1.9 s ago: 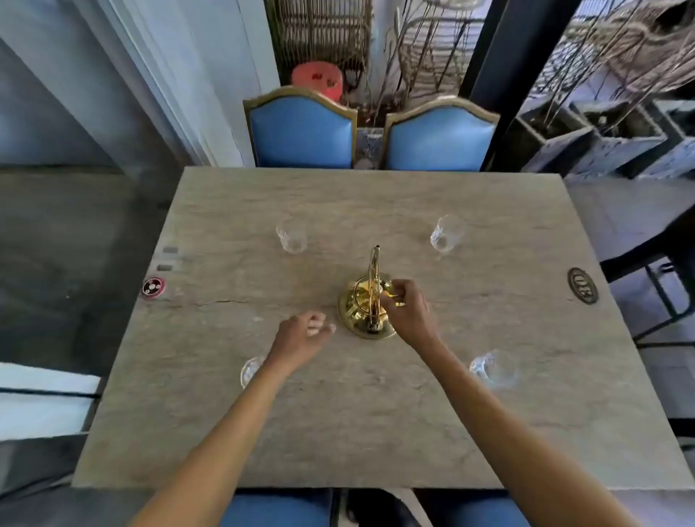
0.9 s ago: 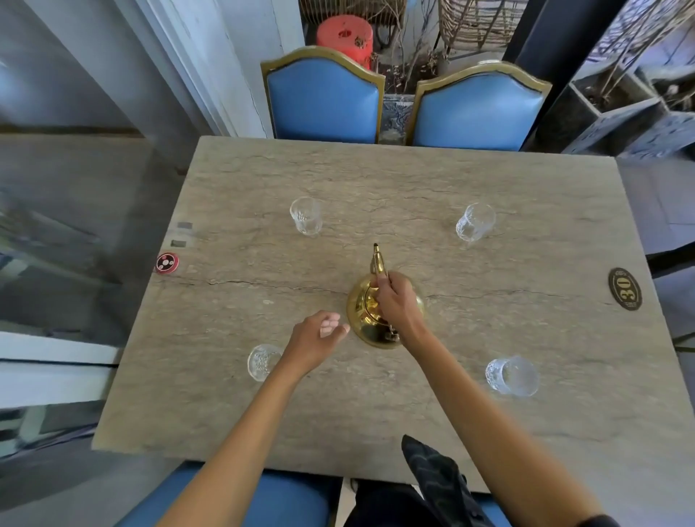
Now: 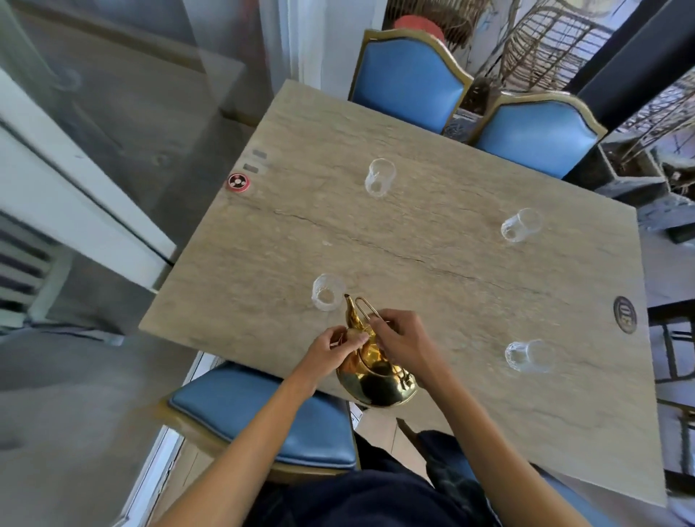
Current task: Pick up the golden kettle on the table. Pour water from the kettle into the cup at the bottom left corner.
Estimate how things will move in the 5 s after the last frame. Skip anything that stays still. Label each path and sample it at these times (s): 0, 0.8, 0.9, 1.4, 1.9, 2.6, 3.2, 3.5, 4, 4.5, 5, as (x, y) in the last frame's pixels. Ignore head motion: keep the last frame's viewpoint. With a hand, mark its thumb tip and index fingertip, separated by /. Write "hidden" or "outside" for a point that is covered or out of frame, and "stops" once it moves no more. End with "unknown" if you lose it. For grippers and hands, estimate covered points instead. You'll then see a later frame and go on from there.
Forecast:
golden kettle: (376, 365) (381, 367) (381, 367) (384, 367) (386, 365) (382, 367) (383, 366) (384, 366) (378, 368) (357, 361) (392, 375)
left hand: (369, 335)/(351, 331) (363, 329)/(364, 352) (363, 329)/(363, 352) (367, 329)/(367, 353) (367, 326)/(369, 352) (364, 329)/(364, 355) (365, 328)/(365, 355) (366, 329)/(366, 355) (361, 329)/(361, 354) (354, 332)/(347, 335) (399, 349)/(376, 332)
right hand: (373, 317)/(365, 333) (359, 305)/(358, 314) (361, 305)/(358, 315) (361, 303)/(358, 311) (361, 300)/(360, 308) (357, 302)/(356, 310) (358, 302)/(356, 310) (359, 303)/(357, 310) (354, 306)/(352, 313) (352, 311)/(354, 324) (411, 328)/(407, 346)

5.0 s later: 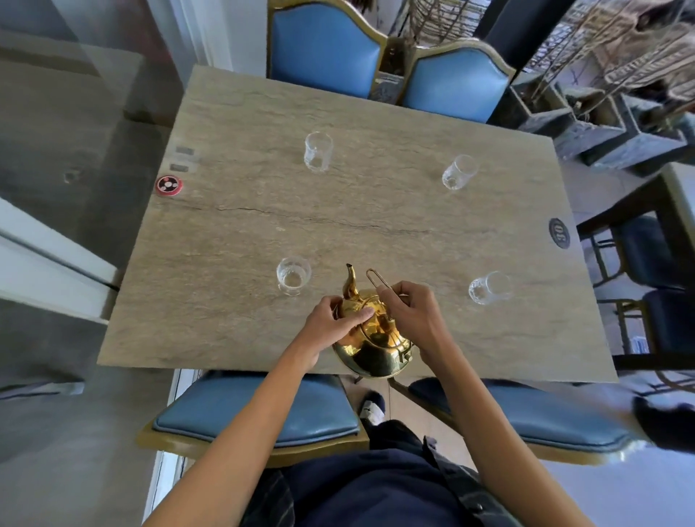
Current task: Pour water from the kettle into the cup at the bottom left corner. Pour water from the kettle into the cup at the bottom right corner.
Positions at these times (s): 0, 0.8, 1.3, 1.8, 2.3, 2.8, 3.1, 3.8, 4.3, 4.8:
golden kettle: (372, 335) (530, 342) (573, 342) (579, 342) (574, 340) (573, 341) (576, 341) stops
left hand: (373, 309)/(349, 301) (525, 327)/(486, 312) (564, 326)/(528, 322) (555, 317)/(544, 332) (554, 313)/(543, 334) (553, 312)/(538, 335) (553, 314)/(545, 335) (554, 316)/(546, 337) (557, 315)/(545, 337) (557, 316)/(538, 338)
right hand: (379, 286)/(380, 304) (547, 294)/(543, 319) (586, 294)/(576, 309) (573, 288)/(564, 291) (563, 282)/(562, 294) (563, 283)/(562, 293) (562, 283)/(558, 291) (563, 285)/(560, 292) (565, 285)/(563, 295) (566, 287)/(564, 296)

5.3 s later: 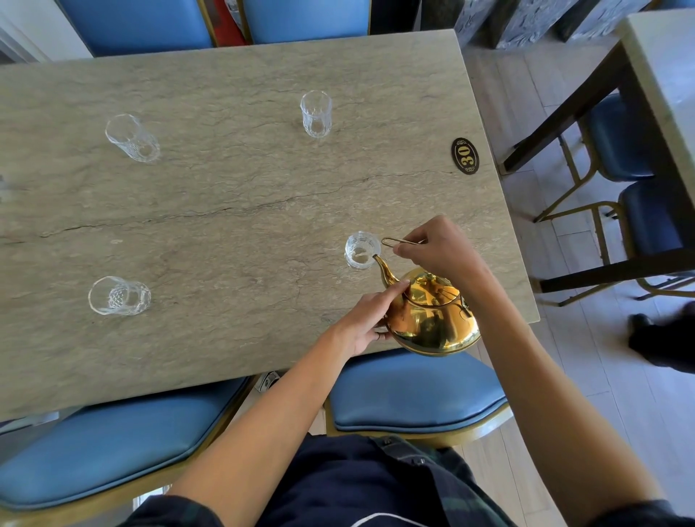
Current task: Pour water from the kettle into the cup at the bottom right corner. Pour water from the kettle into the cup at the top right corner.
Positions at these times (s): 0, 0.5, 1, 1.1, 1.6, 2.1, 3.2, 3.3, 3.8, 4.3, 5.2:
golden kettle: (430, 311) (426, 313) (398, 309) (388, 304) (329, 233) (307, 146) (358, 137) (360, 138) (363, 137) (363, 132) (368, 128)
left hand: (408, 281)/(408, 304) (407, 282)/(406, 305) (381, 277)/(374, 287) (374, 269)/(365, 277) (319, 199)/(313, 204) (301, 119)/(298, 132) (338, 112)/(346, 143) (338, 112)/(346, 144) (339, 111)/(348, 144) (338, 106)/(348, 139) (342, 103)/(352, 138)
right hand: (397, 246)/(404, 256) (397, 249)/(412, 260) (380, 249)/(386, 260) (371, 240)/(377, 253) (313, 161)/(317, 176) (292, 70)/(297, 88) (326, 73)/(340, 85) (328, 74)/(342, 85) (327, 72)/(342, 81) (326, 66)/(343, 74) (327, 59)/(343, 68)

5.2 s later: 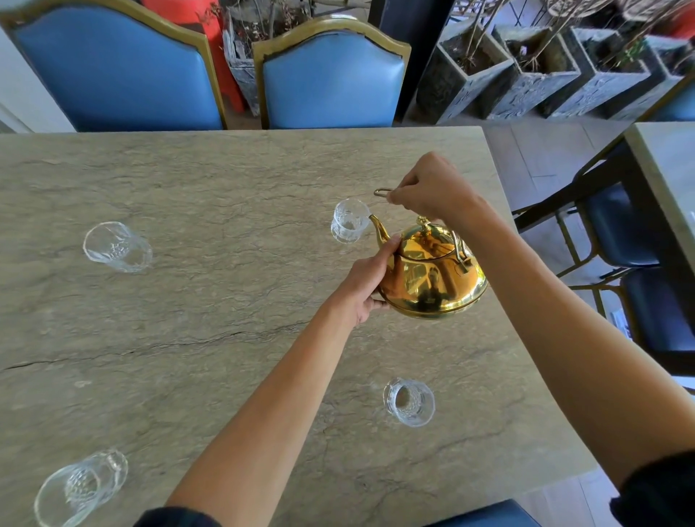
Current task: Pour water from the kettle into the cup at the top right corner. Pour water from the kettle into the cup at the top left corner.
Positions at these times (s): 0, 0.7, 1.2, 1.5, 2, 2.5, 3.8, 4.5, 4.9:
golden kettle: (431, 269) (431, 271) (430, 270) (428, 270) (409, 277) (392, 288) (165, 306) (172, 288) (170, 284)
left hand: (400, 237)/(400, 265) (401, 238)/(401, 266) (400, 236)/(398, 264) (399, 237)/(398, 263) (392, 244)/(388, 266) (382, 254)/(377, 263) (131, 280)/(145, 288) (124, 271)/(160, 286) (121, 266)/(151, 283)
right hand: (391, 193)/(406, 201) (390, 194)/(405, 199) (390, 195)/(403, 197) (387, 195)/(400, 199) (389, 211)/(404, 231) (391, 224)/(399, 246) (78, 238)/(113, 251) (81, 234)/(103, 234) (80, 225)/(90, 226)

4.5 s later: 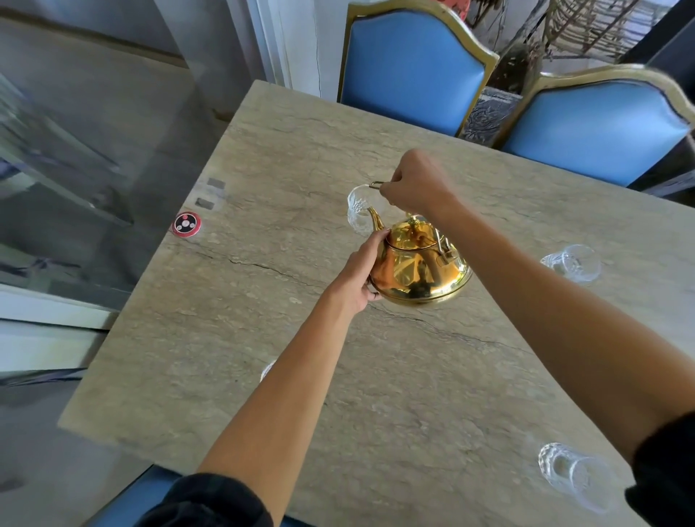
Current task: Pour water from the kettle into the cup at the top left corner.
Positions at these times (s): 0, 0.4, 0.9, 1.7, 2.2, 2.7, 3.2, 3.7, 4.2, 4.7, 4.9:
golden kettle: (418, 260) (422, 256) (430, 252) (436, 250) (437, 251) (437, 251) (436, 249) (434, 252) (415, 261) (409, 269) (418, 289)
left hand: (392, 230)/(395, 252) (394, 225)/(399, 248) (400, 221)/(408, 248) (406, 218)/(412, 244) (405, 219)/(414, 246) (405, 219)/(412, 245) (404, 217)/(411, 243) (403, 220)/(412, 246) (393, 228)/(394, 246) (399, 232)/(399, 239) (409, 246)/(407, 252)
right hand: (385, 189)/(394, 195) (387, 182)/(393, 186) (398, 174)/(405, 177) (399, 167)/(402, 170) (398, 168)/(401, 169) (401, 168)/(409, 171) (398, 167)/(402, 169) (401, 170)/(406, 172) (394, 192)/(402, 204) (411, 198)/(419, 222) (426, 221)/(425, 235)

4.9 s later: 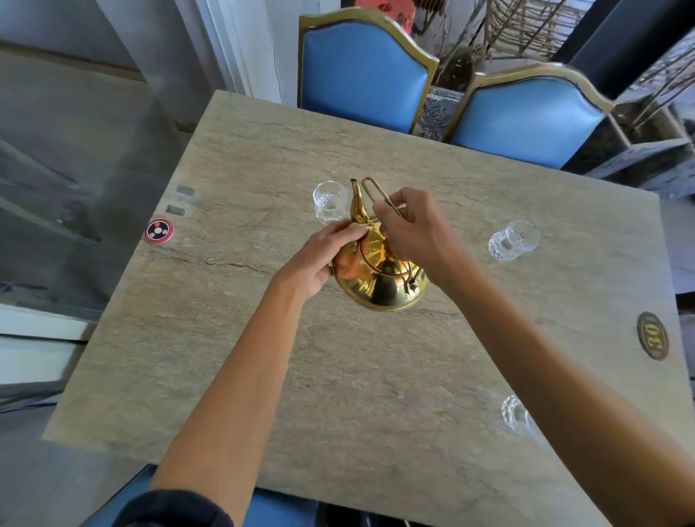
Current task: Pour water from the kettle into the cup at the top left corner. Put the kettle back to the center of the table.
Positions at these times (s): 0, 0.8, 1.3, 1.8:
golden kettle: (379, 265) (401, 361) (403, 350) (411, 333)
left hand: (369, 229)/(368, 235) (397, 328)/(378, 328) (398, 327)/(386, 330) (404, 309)/(395, 317)
right hand: (378, 203)/(379, 216) (422, 329)/(421, 335) (421, 323)/(420, 331) (430, 303)/(428, 311)

